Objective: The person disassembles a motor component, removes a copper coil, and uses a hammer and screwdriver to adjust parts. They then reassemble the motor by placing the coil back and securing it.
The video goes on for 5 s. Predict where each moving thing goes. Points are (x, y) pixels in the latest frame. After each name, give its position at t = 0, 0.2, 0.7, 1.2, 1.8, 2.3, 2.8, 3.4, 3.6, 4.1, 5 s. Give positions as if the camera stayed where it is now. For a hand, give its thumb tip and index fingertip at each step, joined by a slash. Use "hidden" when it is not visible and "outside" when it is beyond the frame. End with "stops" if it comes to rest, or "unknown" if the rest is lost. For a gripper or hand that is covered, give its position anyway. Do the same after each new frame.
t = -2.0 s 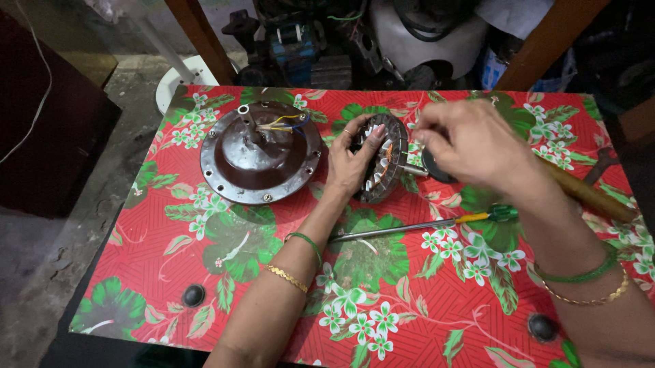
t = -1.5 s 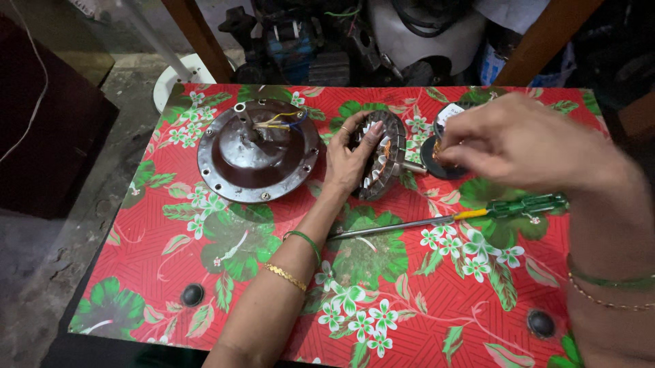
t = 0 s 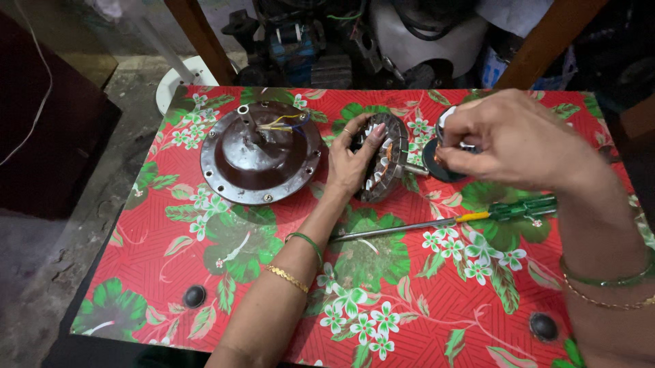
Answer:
right hand: (435, 162)/(446, 150) (442, 160)/(451, 147) (461, 160)/(469, 152) (469, 101)/(473, 60) (413, 159)/(423, 156) (445, 184)/(457, 176) (457, 144)/(462, 133) (484, 140)/(495, 128) (502, 79)/(516, 76) (413, 151)/(409, 117) (472, 138)/(477, 130)

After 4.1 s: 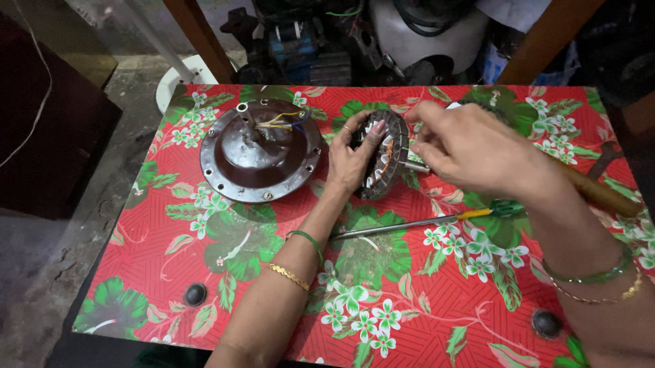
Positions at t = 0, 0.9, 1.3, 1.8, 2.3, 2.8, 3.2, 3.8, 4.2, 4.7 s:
right hand: (413, 148)/(409, 114) (473, 135)/(478, 127) (479, 93)/(488, 86) (416, 151)/(420, 127) (403, 143)/(414, 139) (482, 138)/(485, 122) (463, 117)/(461, 81) (405, 145)/(410, 141) (452, 191)/(456, 184) (457, 112)/(451, 81)

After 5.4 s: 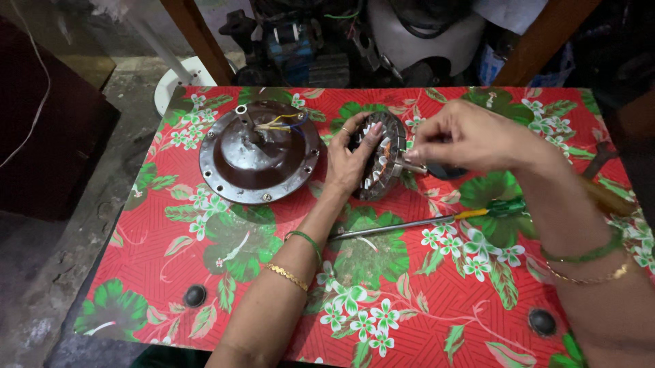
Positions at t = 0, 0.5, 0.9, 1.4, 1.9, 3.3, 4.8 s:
right hand: (414, 163)/(426, 168) (419, 154)/(426, 155) (435, 92)/(444, 98) (503, 100)/(506, 86) (421, 148)/(431, 144) (451, 165)/(448, 121) (398, 178)/(403, 171)

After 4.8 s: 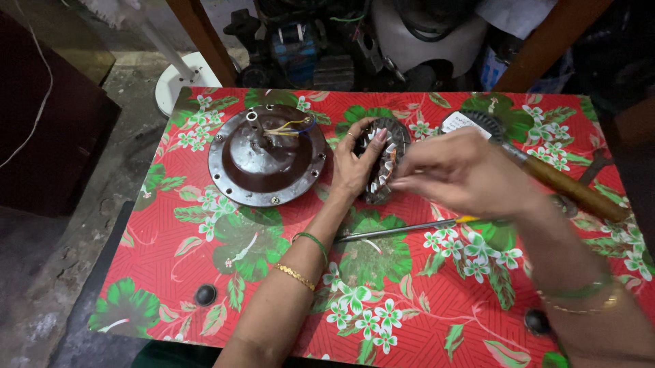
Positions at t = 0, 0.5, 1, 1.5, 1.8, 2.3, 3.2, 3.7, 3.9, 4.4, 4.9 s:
right hand: (404, 187)/(410, 181) (456, 126)/(457, 108) (417, 176)/(425, 173) (431, 123)/(434, 122) (462, 132)/(457, 126) (410, 177)/(423, 153) (447, 145)/(456, 140) (455, 105)/(469, 108) (461, 100)/(474, 104) (424, 145)/(422, 136) (417, 176)/(423, 166)

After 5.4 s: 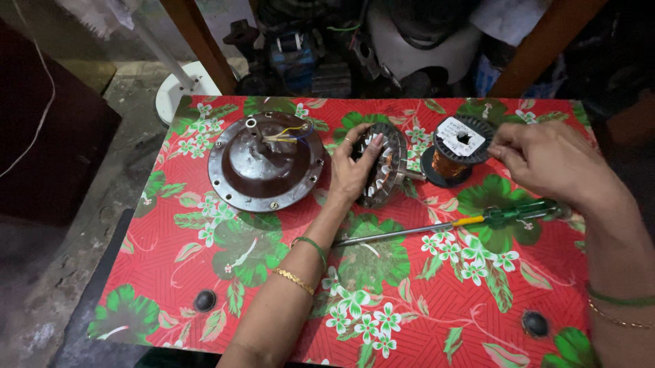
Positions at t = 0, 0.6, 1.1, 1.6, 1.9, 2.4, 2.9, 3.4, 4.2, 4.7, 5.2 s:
copper wire spool: (455, 151) (455, 151) (466, 117) (472, 123) (458, 132) (347, 151) (399, 174) (436, 181) (440, 183) (459, 163) (421, 143)
slotted motor stator with shaft: (381, 165) (385, 164) (432, 186) stops
left hand: (381, 140)/(372, 127) (382, 144)/(370, 121) (447, 147)/(421, 96) (436, 141)/(373, 92) (404, 142)/(379, 115) (294, 158)/(332, 140) (334, 162)/(376, 156) (400, 189)/(415, 186) (397, 191)/(392, 124) (414, 166)/(398, 107) (404, 158)/(376, 97)
right hand: (495, 153)/(501, 147) (527, 131)/(531, 143) (470, 131)/(484, 124) (473, 168)/(483, 151) (477, 147)/(525, 89) (508, 169)/(503, 171) (581, 135)/(626, 97) (430, 215)/(424, 183) (440, 192)/(432, 194) (436, 211)/(429, 199) (447, 222)/(433, 213)

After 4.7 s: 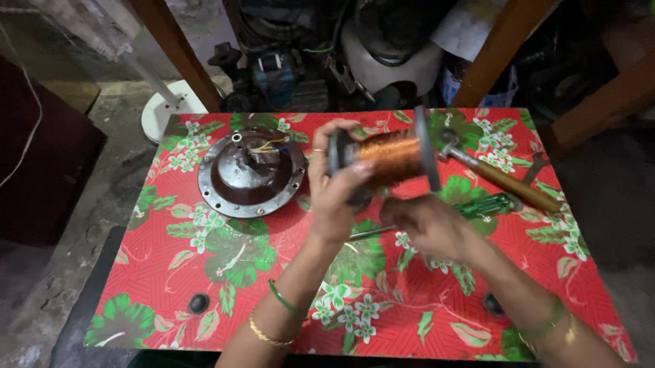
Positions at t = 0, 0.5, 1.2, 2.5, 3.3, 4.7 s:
copper wire spool: (385, 156) (363, 143) (373, 168) (383, 159) (367, 143) (439, 137)
left hand: (365, 164)/(351, 116) (361, 160)/(333, 109) (348, 174)/(346, 123) (383, 179)/(359, 125) (343, 149)/(329, 102) (449, 167)/(435, 78)
right hand: (396, 206)/(389, 196) (407, 216)/(394, 209) (393, 185)/(387, 177) (415, 215)/(410, 212) (394, 210)/(393, 205) (413, 156)/(424, 126)

